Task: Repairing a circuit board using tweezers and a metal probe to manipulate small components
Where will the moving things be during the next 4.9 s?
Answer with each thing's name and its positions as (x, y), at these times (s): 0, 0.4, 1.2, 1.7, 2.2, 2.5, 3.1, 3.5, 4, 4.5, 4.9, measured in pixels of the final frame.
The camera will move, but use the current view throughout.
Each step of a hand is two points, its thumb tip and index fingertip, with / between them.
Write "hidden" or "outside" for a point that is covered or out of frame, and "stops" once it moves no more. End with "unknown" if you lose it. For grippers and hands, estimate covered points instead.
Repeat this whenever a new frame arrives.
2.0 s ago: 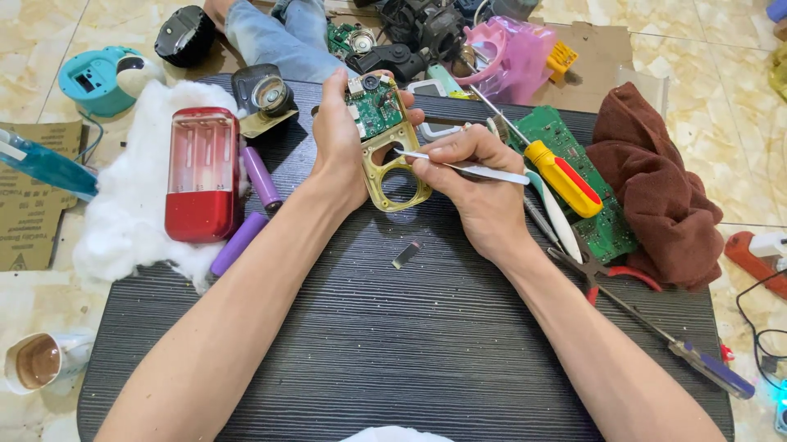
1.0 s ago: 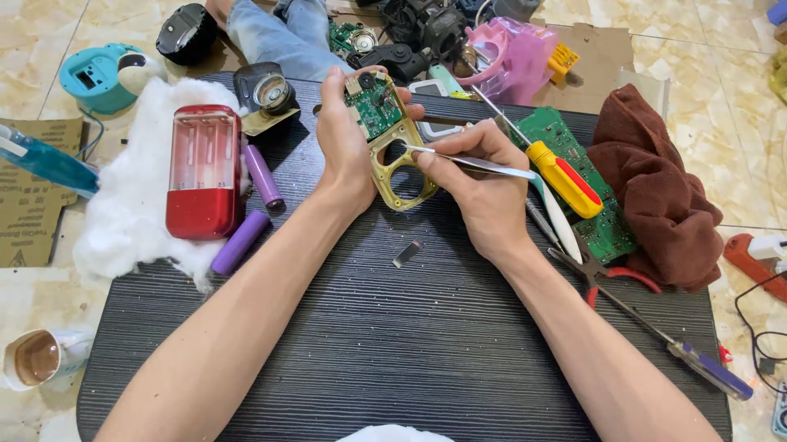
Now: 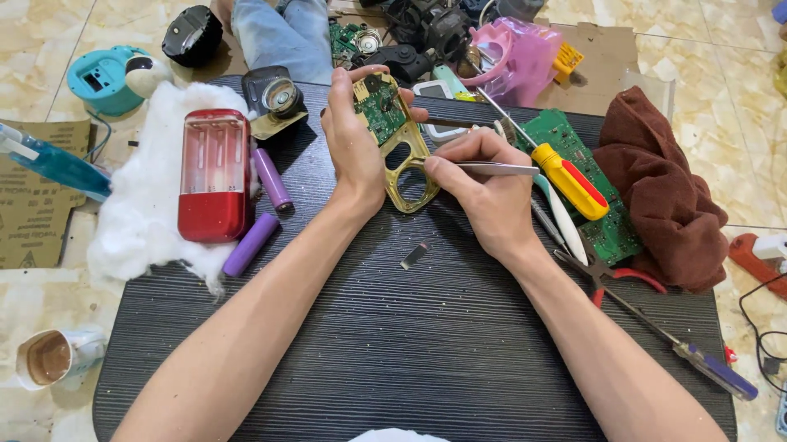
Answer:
gold casing with green circuit board: (397, 140) (398, 135) (409, 140) (407, 140) (405, 141) (417, 145) (415, 143) (406, 146) (407, 142) (418, 148) (419, 151)
metal tweezers: (475, 167) (474, 167) (496, 143) (500, 149) (487, 160) (477, 158) (477, 162) (467, 168) (475, 161) (481, 152) (480, 153)
left hand: (336, 79)/(383, 69) (342, 72)/(388, 64) (354, 68)/(402, 64) (365, 61)/(408, 67) (347, 85)/(390, 71) (362, 85)/(407, 72) (360, 88)/(403, 74) (341, 93)/(381, 79) (346, 92)/(384, 74) (369, 78)/(414, 72) (379, 77)/(424, 79)
right hand: (432, 165)/(441, 164) (429, 163)/(441, 170) (472, 138)/(472, 121) (488, 142)/(477, 129) (449, 151)/(461, 137) (435, 157)/(452, 148) (432, 157)/(452, 155) (417, 153)/(437, 156) (424, 167)/(447, 155) (434, 150)/(448, 155) (435, 149)/(450, 161)

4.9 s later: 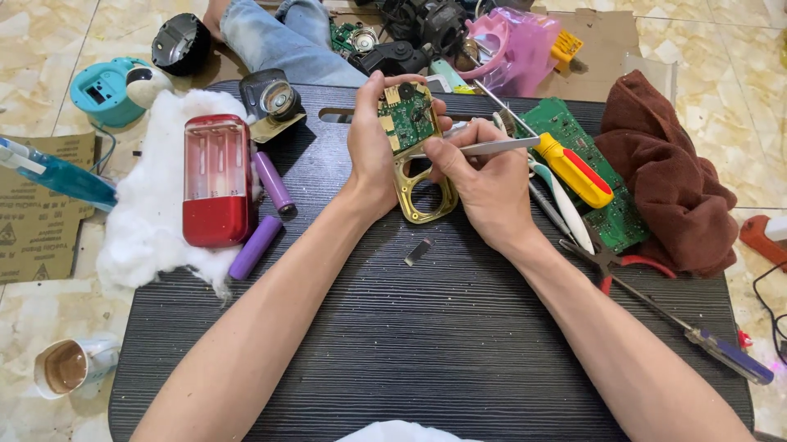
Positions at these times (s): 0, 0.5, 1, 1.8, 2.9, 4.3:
left hand: (373, 77)/(418, 78) (372, 78)/(419, 80) (370, 78)/(417, 81) (362, 77)/(405, 75) stops
right hand: (431, 147)/(446, 158) (430, 146)/(448, 163) (430, 148)/(450, 165) (430, 151)/(455, 173) (434, 143)/(451, 153) (421, 164)/(435, 157)

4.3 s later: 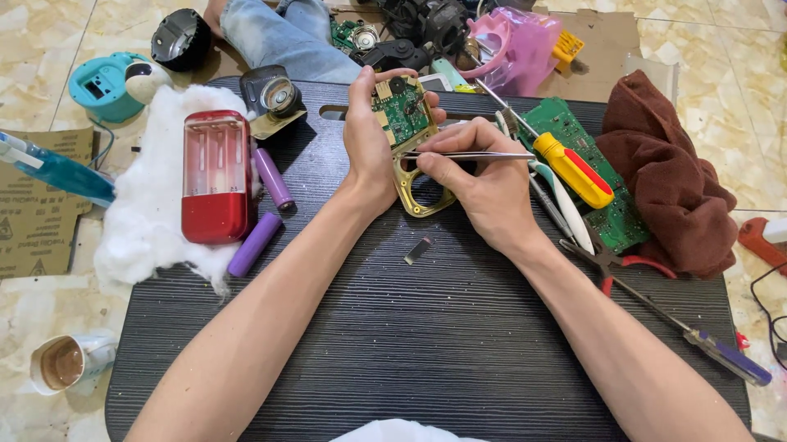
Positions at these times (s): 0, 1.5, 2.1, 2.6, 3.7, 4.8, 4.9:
metal tweezers: (471, 155) (470, 157) (468, 157) (467, 158) (501, 139) stops
left hand: (362, 73)/(408, 70) (358, 76)/(402, 73) (359, 75)/(405, 72) (358, 77)/(400, 74) (356, 85)/(398, 78) (385, 73)/(435, 89) (373, 70)/(430, 81)
right hand: (423, 164)/(438, 156) (421, 167)/(434, 167) (421, 165)/(435, 161) (418, 167)/(437, 170) (483, 131)/(484, 118) (508, 117)/(498, 118) (489, 121)/(493, 116)

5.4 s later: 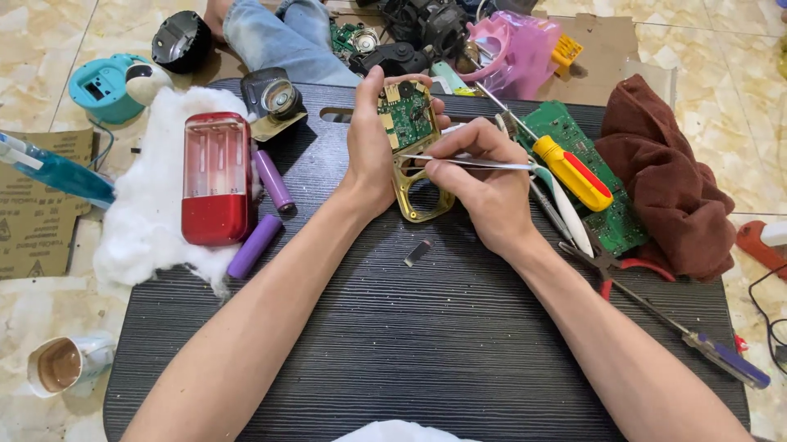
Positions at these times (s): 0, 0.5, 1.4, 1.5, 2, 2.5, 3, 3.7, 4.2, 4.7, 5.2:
right hand: (436, 169)/(442, 154) (436, 161)/(444, 148) (425, 160)/(437, 149) (425, 160)/(436, 147) (441, 149)/(458, 142) (430, 154)/(445, 147) stops

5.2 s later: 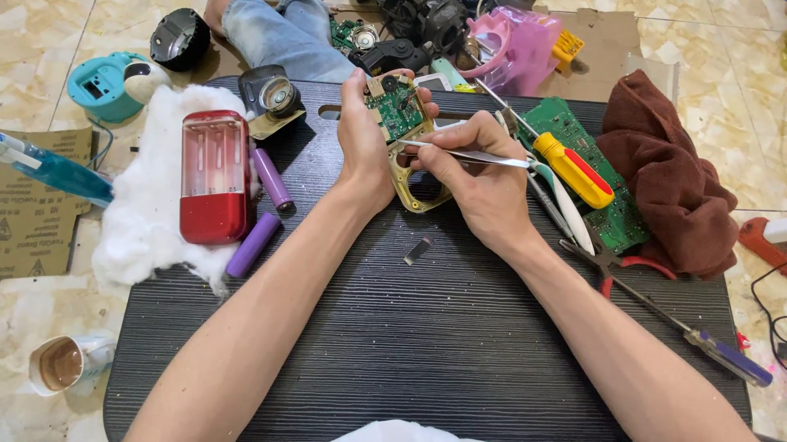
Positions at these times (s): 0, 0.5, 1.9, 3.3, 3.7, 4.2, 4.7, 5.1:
metal tweezers: (465, 153) (466, 153) (462, 174) (456, 180) (455, 181) (461, 177) (455, 180) (453, 184)
right hand: (425, 156)/(442, 149) (422, 156)/(437, 150) (420, 169)/(441, 176) (416, 173)/(439, 179) (418, 168)/(444, 181) (426, 161)/(451, 176) (416, 172)/(439, 176) (415, 168)/(442, 181)

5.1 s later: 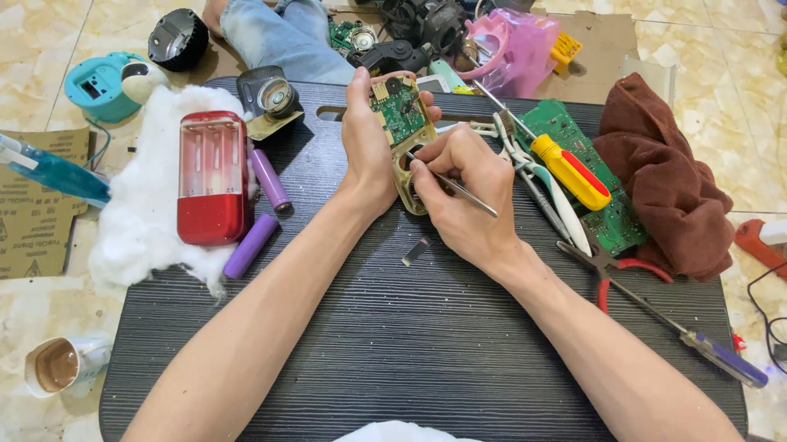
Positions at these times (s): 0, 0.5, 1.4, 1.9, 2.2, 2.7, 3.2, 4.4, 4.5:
metal tweezers: (453, 184) (452, 184) (465, 175) (478, 177) (483, 163) (474, 157) (471, 156) (483, 156) (484, 159)
left hand: (356, 76)/(403, 76) (354, 78)/(404, 77) (355, 73)/(405, 72) (359, 72)/(415, 74) (367, 68)/(420, 76) (380, 68)/(437, 82) (393, 65)/(439, 84) (386, 70)/(437, 86) (386, 72)/(435, 88)
right hand: (415, 168)/(441, 180) (414, 172)/(437, 177) (426, 157)/(445, 170) (432, 158)/(453, 170) (438, 163)/(464, 153) (430, 166)/(448, 156) (425, 166)/(442, 160) (444, 158)/(459, 160) (443, 159)/(458, 162)

